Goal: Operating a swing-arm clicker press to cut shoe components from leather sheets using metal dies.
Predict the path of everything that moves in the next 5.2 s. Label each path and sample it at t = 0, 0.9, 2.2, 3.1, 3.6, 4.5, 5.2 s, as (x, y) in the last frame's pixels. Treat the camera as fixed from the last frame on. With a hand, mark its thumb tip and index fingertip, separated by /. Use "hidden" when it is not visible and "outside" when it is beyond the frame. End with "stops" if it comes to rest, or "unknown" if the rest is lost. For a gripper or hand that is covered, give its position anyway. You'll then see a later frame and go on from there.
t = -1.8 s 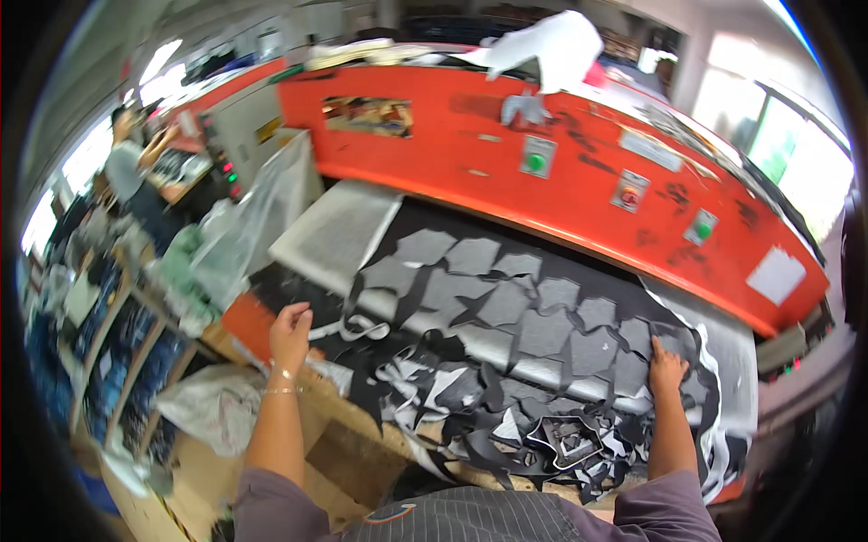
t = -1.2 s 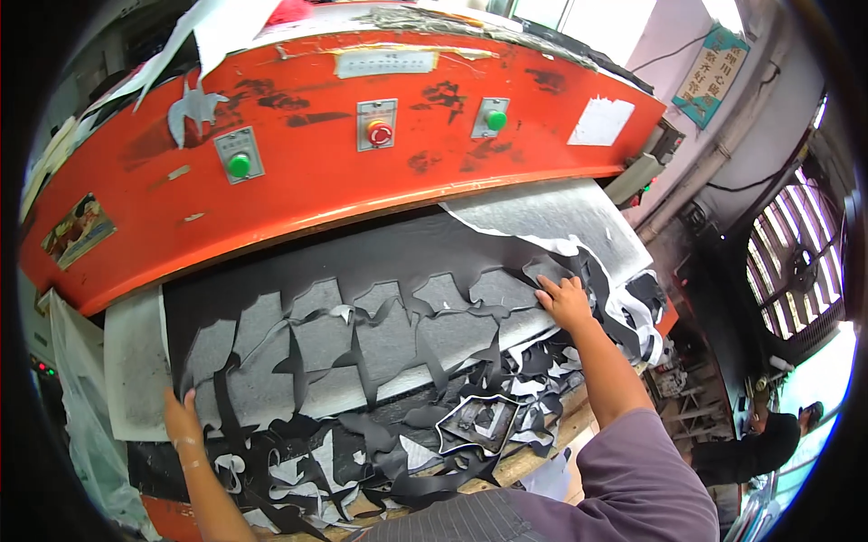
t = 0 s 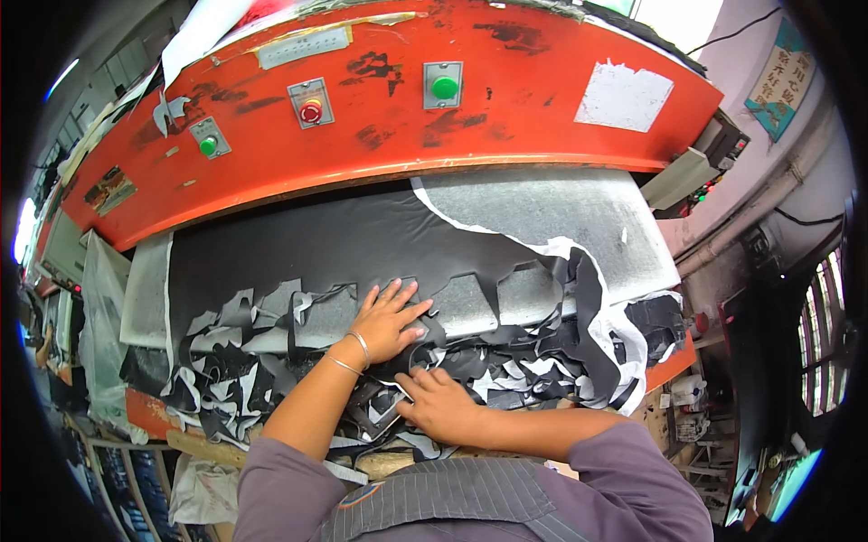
metal cutting die: (380, 408) (403, 391) (484, 248) (487, 234) (484, 235) stops
left hand: (416, 333)/(424, 301) (388, 329)/(401, 317) (411, 309)/(412, 291) (441, 277)/(441, 232) (439, 278)/(440, 231) (441, 283)/(437, 237) (438, 281)/(425, 230)
right hand: (407, 421)/(403, 407) (414, 362)/(406, 356) (485, 288)/(518, 237) (510, 254)/(524, 227) stops

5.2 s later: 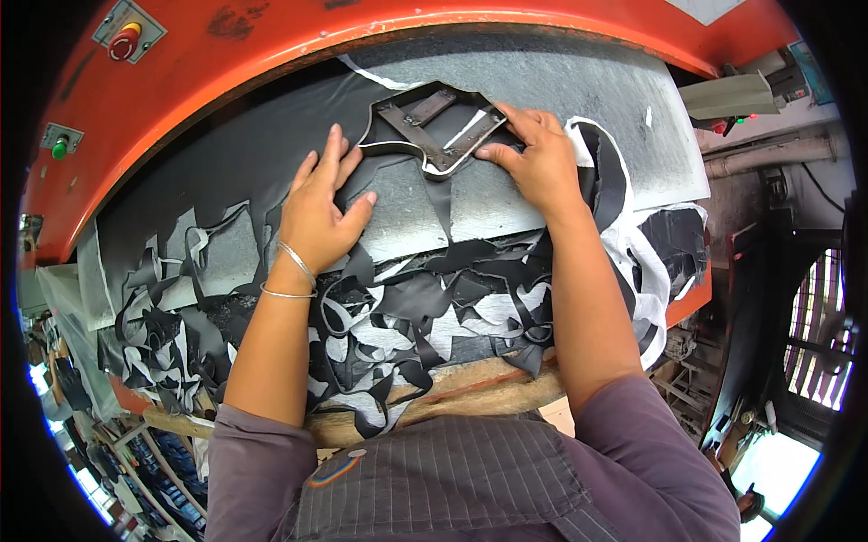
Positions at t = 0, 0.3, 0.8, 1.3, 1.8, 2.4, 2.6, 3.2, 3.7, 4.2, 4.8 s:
metal cutting die: (434, 126) (441, 128) (424, 166) hidden hidden (420, 148) (459, 161) (576, 322) (344, 156) (329, 156) (333, 142)
large black leather sheet: (251, 163) (251, 163) (251, 163) (251, 163) (251, 163) (251, 163) (240, 166) (205, 208) (190, 223) (187, 213) (190, 194)
sliding cutting table with wooden handle: (400, 224) (400, 224) (400, 224) (400, 224) (355, 198) (378, 211) stops
black cut leather piece: hidden hidden hidden hidden hidden hidden hidden (511, 301) (381, 380) stops
left hand: (365, 199)/(335, 125) (373, 197)/(344, 125) (150, 230)/(135, 214) (84, 305)/(64, 301) (342, 460)/(332, 454) (361, 257)/(338, 233) (365, 238)/(344, 225) (505, 331)/(494, 318) (293, 271)/(258, 254) (274, 272)/(273, 268) (356, 255)/(298, 206)
right hand: (480, 155)/(496, 106) (484, 154)/(503, 110) (469, 190)/(507, 127) (306, 309)/(369, 274) (423, 456)/(412, 437) (457, 206)/(456, 161) (489, 217)/(500, 173) (588, 360)/(572, 311) (328, 221)/(345, 190) (358, 147)/(362, 89) (383, 151)/(359, 114)

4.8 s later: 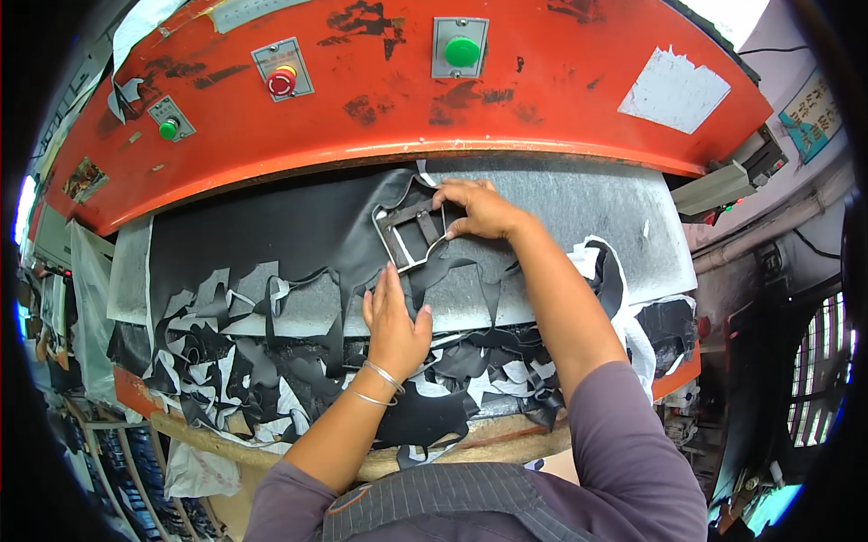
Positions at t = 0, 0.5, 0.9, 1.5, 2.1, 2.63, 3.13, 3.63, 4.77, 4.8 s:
metal cutting die: (411, 226) (420, 220) (417, 219) (418, 227) (408, 237) (368, 241) (369, 247) (368, 244) hidden hidden
large black leather sheet: (298, 230) (297, 225) (302, 223) (296, 232) (277, 235) (277, 226) stops
left hand: (424, 312)/(388, 266) (397, 273)/(382, 250) (392, 269)/(382, 258) (387, 284)/(374, 266) (333, 290)/(323, 274) (310, 367)/(317, 337) (356, 329)/(347, 302) (353, 329)/(345, 304) (248, 407)/(247, 408) (278, 440)/(274, 431)
right hand: (450, 240)/(437, 209) (451, 231)/(450, 179) (457, 220)/(452, 171) (460, 215)/(453, 180) (437, 272)/(451, 239) (405, 270)/(408, 227) (402, 272)/(405, 233) (399, 273)/(404, 233) (364, 437)/(379, 421) (359, 464)/(372, 443)

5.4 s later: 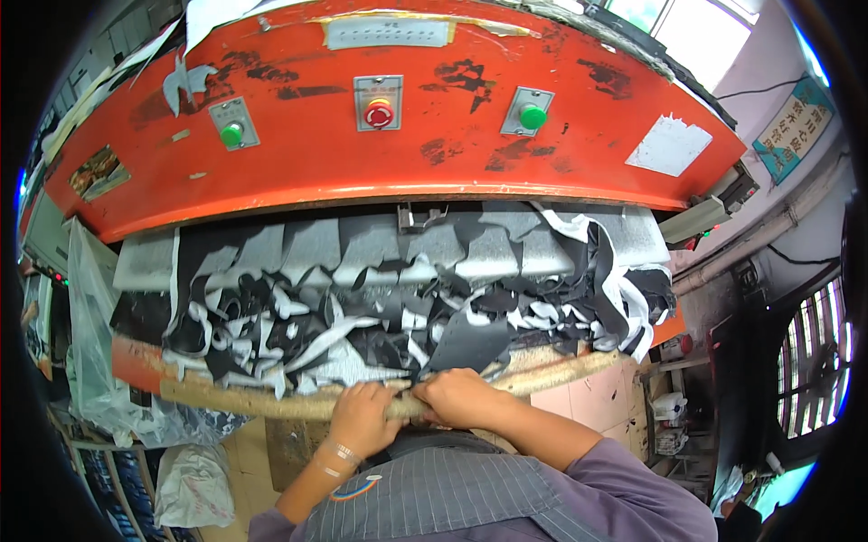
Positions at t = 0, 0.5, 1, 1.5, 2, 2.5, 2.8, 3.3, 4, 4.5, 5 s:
metal cutting die: (422, 215) (433, 183) (495, 253) (439, 176) (434, 161) (431, 159) (433, 163) hidden hidden (444, 152) (486, 180)
large black leather sheet: (339, 221) (339, 221) (339, 221) (339, 221) (339, 221) (339, 221) (339, 221) (339, 221) (339, 221) (339, 221) (319, 187)
sliding cutting table with wooden handle: (387, 251) (437, 234) (437, 234) (437, 234) (437, 234) (437, 234) (437, 234) (437, 234) (408, 251) (391, 287) (391, 287)
cut leather piece with white backing: hidden hidden (463, 265) (479, 304) stops
left hand: (398, 416)/(393, 394) (393, 201)/(391, 199) (449, 262)/(441, 253) (450, 251)/(443, 222) (422, 192)/(409, 187) (423, 193)/(399, 175) (424, 194)/(400, 175) (253, 104)/(255, 121) (426, 398)/(412, 386) (390, 249)/(384, 244) (407, 217)/(384, 188)
right hand: (420, 406)/(424, 385) (405, 205)/(422, 192) (510, 225)/(500, 230) (470, 188)/(461, 183) (450, 188)/(458, 178) (451, 180)/(456, 169) (451, 181)/(456, 169) (521, 95)/(539, 96) (495, 402)/(502, 376) (446, 211)/(448, 200) (481, 191)/(482, 183)

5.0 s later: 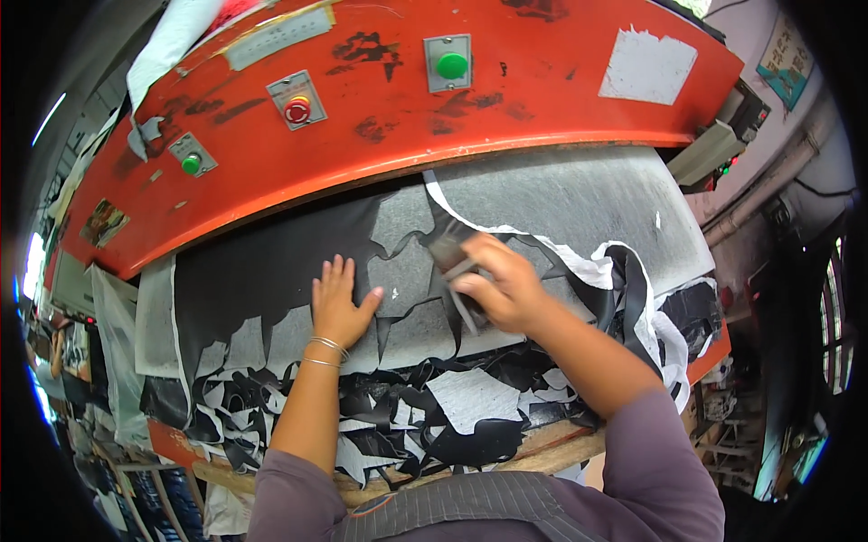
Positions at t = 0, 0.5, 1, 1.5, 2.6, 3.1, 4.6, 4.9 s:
metal cutting die: (458, 275) (472, 427) (293, 363) (351, 277) (337, 266) (331, 266) hidden hidden
large black leather sheet: (292, 257) (278, 273) stops
cut leather piece with white backing: hidden (456, 429) (365, 478) (343, 462) stops
left hand: (385, 296)/(354, 260) (435, 419)/(454, 373) (352, 450)/(354, 439) (339, 352)/(316, 315) (330, 314)/(309, 273) (320, 313)/(311, 297) (146, 338)/(158, 337) (250, 452)/(249, 455)
right hand: (454, 290)/(456, 274) (473, 440)/(472, 432) (287, 329)/(298, 321) (338, 232)/(357, 227) (366, 299)/(371, 259) (367, 301)/(357, 277) (536, 224)/(616, 184) (424, 429)/(452, 389)

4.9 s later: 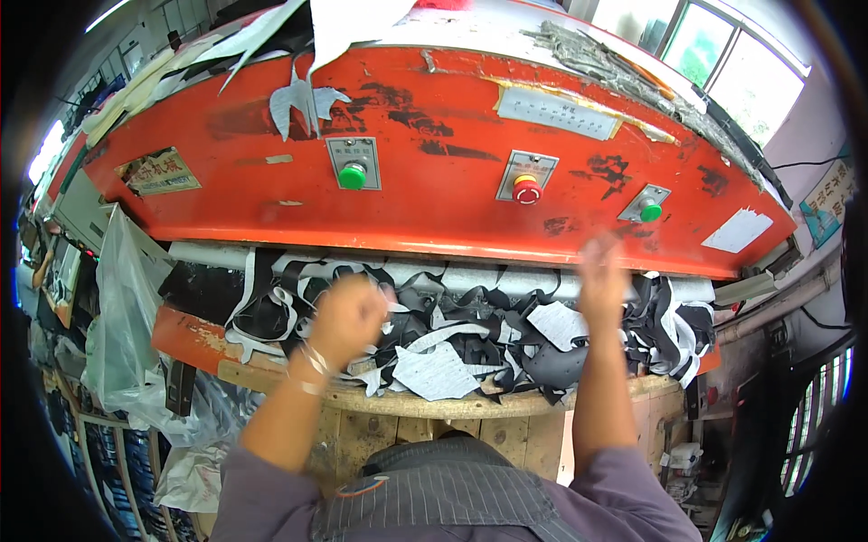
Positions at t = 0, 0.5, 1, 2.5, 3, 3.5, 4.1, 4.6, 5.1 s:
metal cutting die: hidden hidden (474, 209) (472, 181) (465, 191) hidden hidden (471, 187) (453, 247)
sliding cutting table with wooden handle: (448, 278) (440, 263) (447, 266) (447, 266) (447, 266) (447, 266) (453, 261) (422, 246) (422, 246)
left hand: (390, 302)/(373, 314) (417, 420)/(411, 397) (436, 278)/(436, 268) (457, 208)/(442, 188) (439, 198)/(424, 181) (377, 174)/(361, 191) (389, 391)/(386, 387) (419, 289)/(420, 276) (435, 230)/(455, 227)
right hand: (583, 265)/(594, 247) (461, 421)/(471, 402) (440, 228)/(470, 225) (487, 208)/(501, 191) (512, 187)/(528, 179) (596, 174)/(599, 178) (402, 297)/(406, 289) (477, 210)/(476, 206) (455, 264)/(458, 251)

